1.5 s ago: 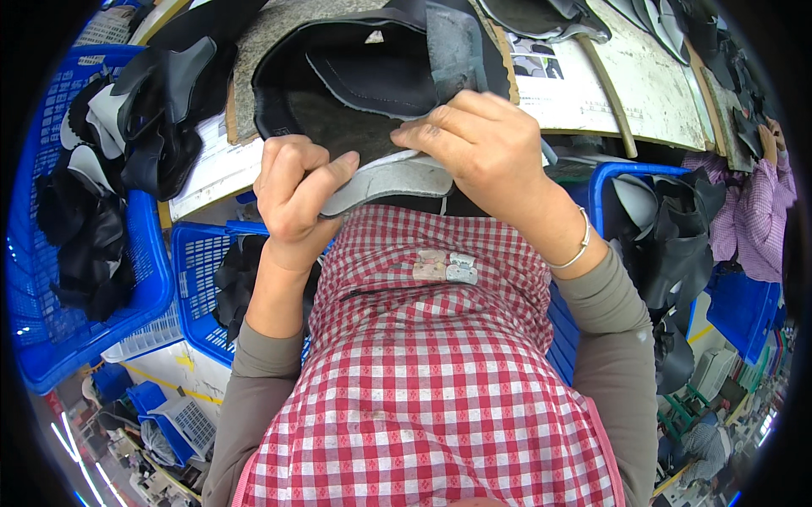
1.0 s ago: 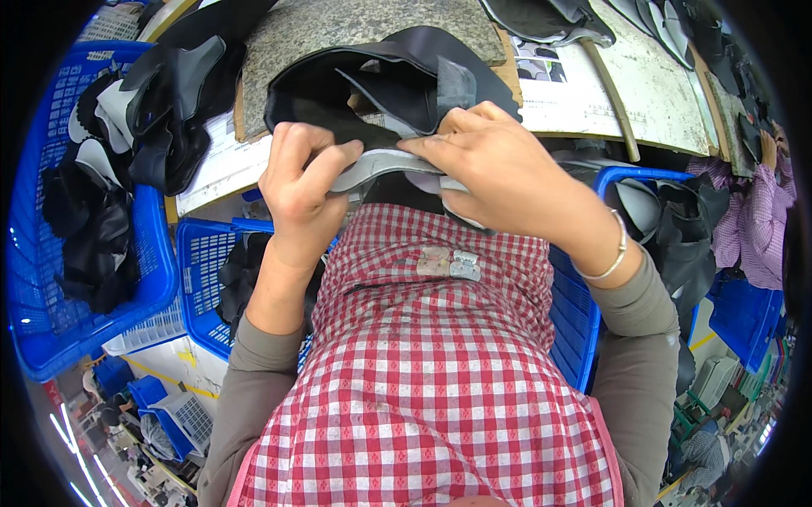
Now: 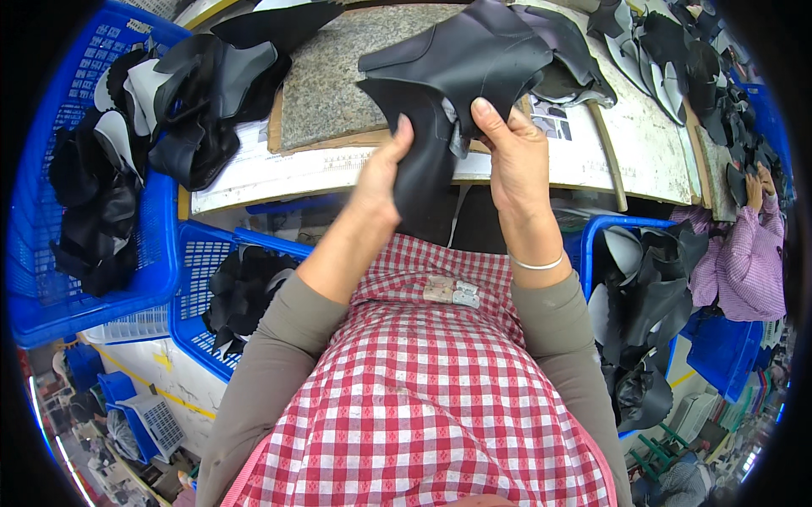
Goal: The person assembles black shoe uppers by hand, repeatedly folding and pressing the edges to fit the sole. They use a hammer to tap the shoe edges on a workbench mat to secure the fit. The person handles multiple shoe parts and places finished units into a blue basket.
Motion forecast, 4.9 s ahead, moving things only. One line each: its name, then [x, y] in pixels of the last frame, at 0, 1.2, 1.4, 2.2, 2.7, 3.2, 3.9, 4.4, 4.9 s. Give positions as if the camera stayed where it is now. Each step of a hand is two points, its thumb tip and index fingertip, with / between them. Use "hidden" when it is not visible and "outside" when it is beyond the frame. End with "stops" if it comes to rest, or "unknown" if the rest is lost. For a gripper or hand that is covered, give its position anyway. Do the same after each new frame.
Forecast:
black leather shoe upper with grey lining: [450, 89] [472, 250] [474, 252] [476, 261] [476, 264] [484, 259] [464, 288] [499, 296] [520, 289]
left hand: [406, 114]/[433, 120] [418, 273]/[417, 254] [404, 255]/[416, 227] [451, 263]/[462, 254] [448, 266]/[460, 260] [456, 262]/[463, 261] [428, 246]/[427, 248] [477, 261]/[486, 257] [477, 253]/[490, 255]
right hand: [477, 101]/[471, 92] [473, 275]/[480, 276] [484, 277]/[487, 274] [466, 273]/[484, 271] [462, 273]/[482, 271] [464, 269]/[482, 268] [464, 282]/[487, 274] [494, 299]/[491, 285] [486, 287]/[488, 278]

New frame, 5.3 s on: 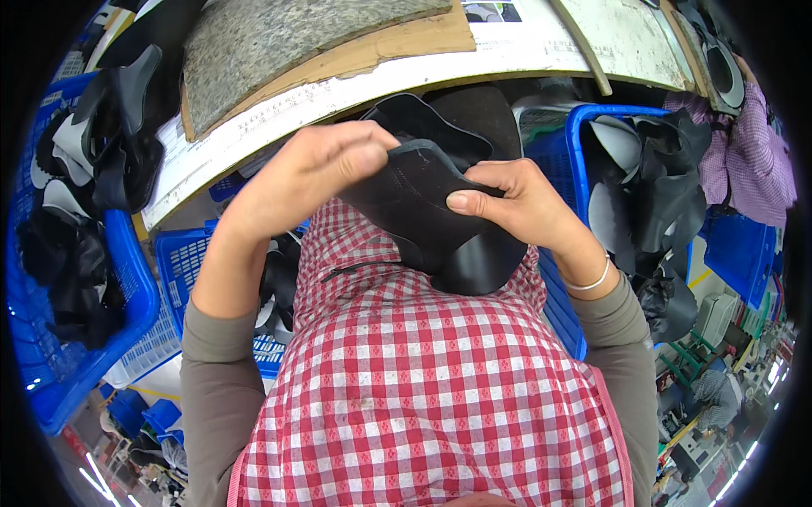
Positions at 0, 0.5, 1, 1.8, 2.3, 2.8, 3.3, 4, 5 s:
black leather shoe upper with grey lining: [431, 196] [390, 214] [374, 229] [427, 237] [438, 235] hidden hidden hidden hidden
left hand: [401, 171]/[408, 162] [392, 192]/[386, 167] [391, 195]/[391, 175] [416, 191]/[406, 171] [400, 188]/[393, 169] unknown
right hand: [447, 204]/[458, 204] [406, 201]/[430, 175] [412, 199]/[432, 185] [428, 177]/[438, 162] [469, 91]/[467, 113] outside [365, 12]/outside [455, 108]/[501, 68] [368, 45]/outside

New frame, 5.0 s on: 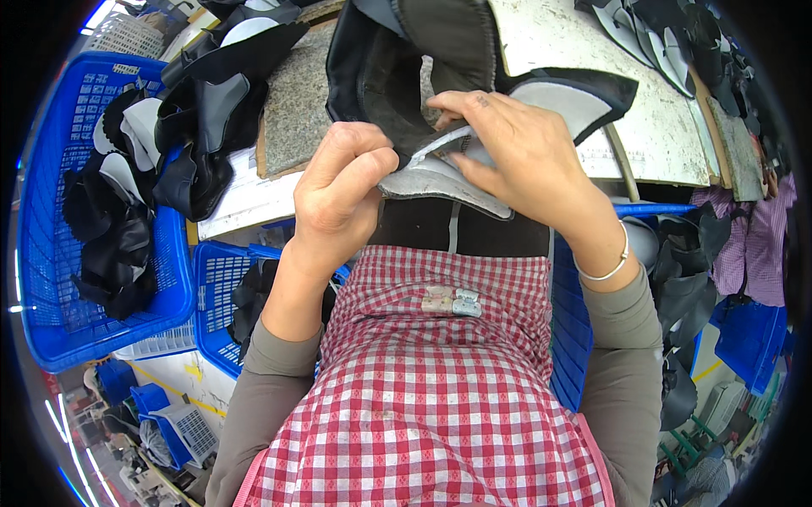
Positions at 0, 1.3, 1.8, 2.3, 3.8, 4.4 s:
black leather shoe upper with grey lining: [438, 101] [452, 169] [452, 180] [447, 176] [458, 140] [474, 127]
left hand: [373, 176]/[391, 161] [416, 210]/[422, 188] [413, 229]/[415, 206] [394, 208]/[417, 202] [435, 241]/[487, 221] [430, 149]/[433, 142]
right hand: [460, 147]/[437, 104] [483, 180]/[473, 163] [487, 212]/[476, 194] [482, 210]/[472, 193] [508, 107]/[493, 111] [510, 141]/[505, 141]

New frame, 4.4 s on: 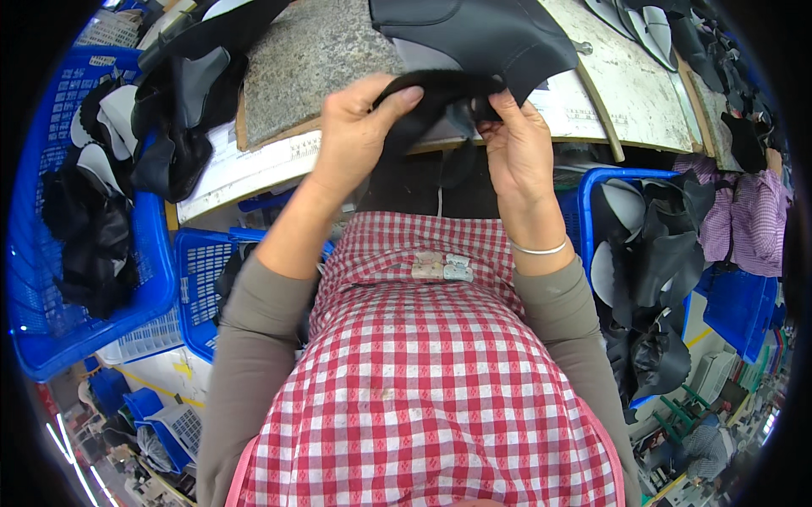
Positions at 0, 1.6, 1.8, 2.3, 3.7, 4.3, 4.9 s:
black leather shoe upper with grey lining: [463, 63] [466, 202] [465, 187] [453, 204] [469, 207] [465, 224] [457, 223]
left hand: [419, 92]/[421, 88] [422, 219]/[423, 197] [447, 228]/[452, 217] [445, 225]/[454, 215] [434, 232]/[430, 228] [434, 167]/[423, 176] [436, 193]/[441, 196]
right hand: [496, 82]/[490, 85] [480, 243]/[485, 240] [475, 241]/[478, 232] [468, 228]/[490, 232] [459, 232]/[467, 195] [453, 236]/[465, 223] [463, 232]/[464, 223]

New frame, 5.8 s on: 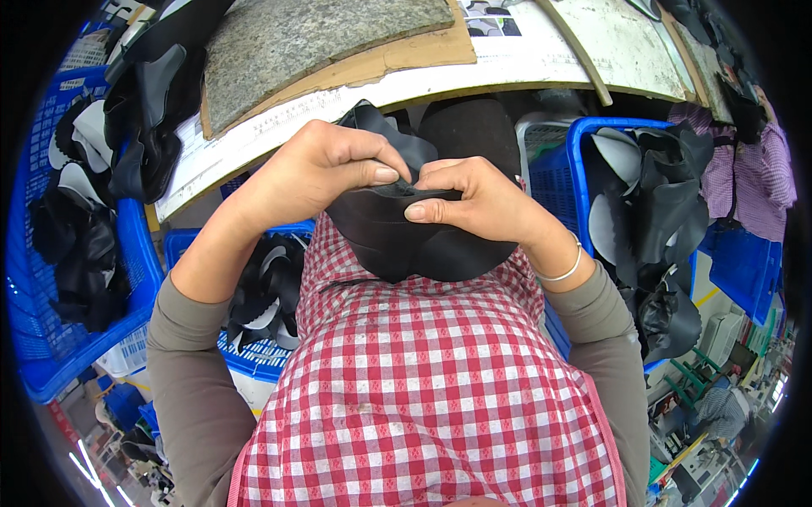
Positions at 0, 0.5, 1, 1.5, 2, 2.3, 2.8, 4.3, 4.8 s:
black leather shoe upper with grey lining: [412, 209] [441, 199] [422, 203] [411, 211] [417, 208] [427, 207] [422, 205] [347, 253] [376, 246]
left hand: [387, 178]/[398, 177] [434, 174]/[441, 165] [402, 195]/[392, 151] [401, 190]/[393, 160] [398, 168]/[401, 163] [413, 211]/[410, 191] [392, 223]/[390, 206] [255, 96]/[262, 131] [384, 221]/[385, 180]
right hand: [409, 218]/[412, 209] [452, 213]/[452, 208] [412, 206]/[432, 174] [406, 206]/[423, 181] [415, 214]/[426, 198] [420, 227]/[431, 206] [413, 235]/[440, 205] [420, 153]/[402, 109] [449, 162]/[434, 156]

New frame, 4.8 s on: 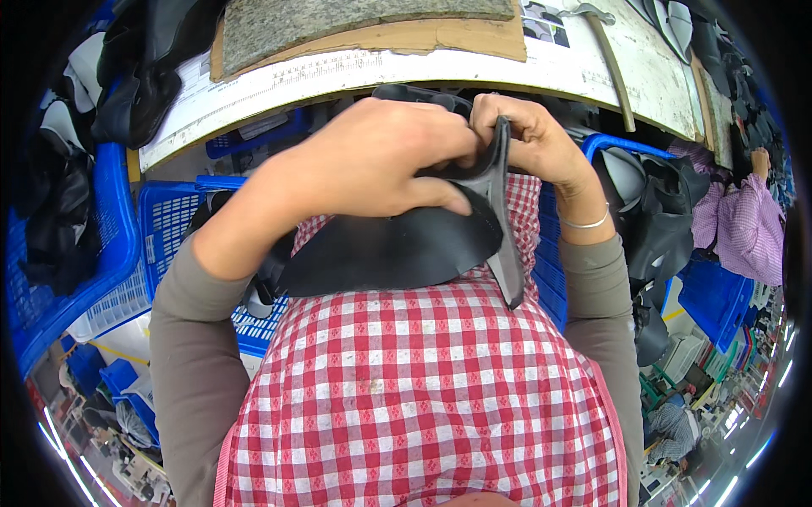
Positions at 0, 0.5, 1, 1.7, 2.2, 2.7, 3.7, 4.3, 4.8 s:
black leather shoe upper with grey lining: [412, 222] [387, 169] [416, 155] [426, 144] [410, 134] [407, 136] [399, 144] [395, 171] [446, 153]
left hand: [433, 198]/[440, 156] [303, 107]/[308, 129] [375, 205]/[373, 172] [427, 159]/[447, 135] [421, 158]/[401, 136] [413, 144]/[402, 142] [400, 169]/[402, 155] [365, 232]/[370, 216] [419, 214]/[434, 197]
right hand: [495, 151]/[484, 142] [479, 191]/[475, 142] [486, 142]/[490, 113] [477, 161]/[492, 132] [483, 157]/[500, 130] [473, 171]/[493, 145] [469, 177]/[485, 149] [479, 242]/[469, 206] [496, 208]/[498, 191]

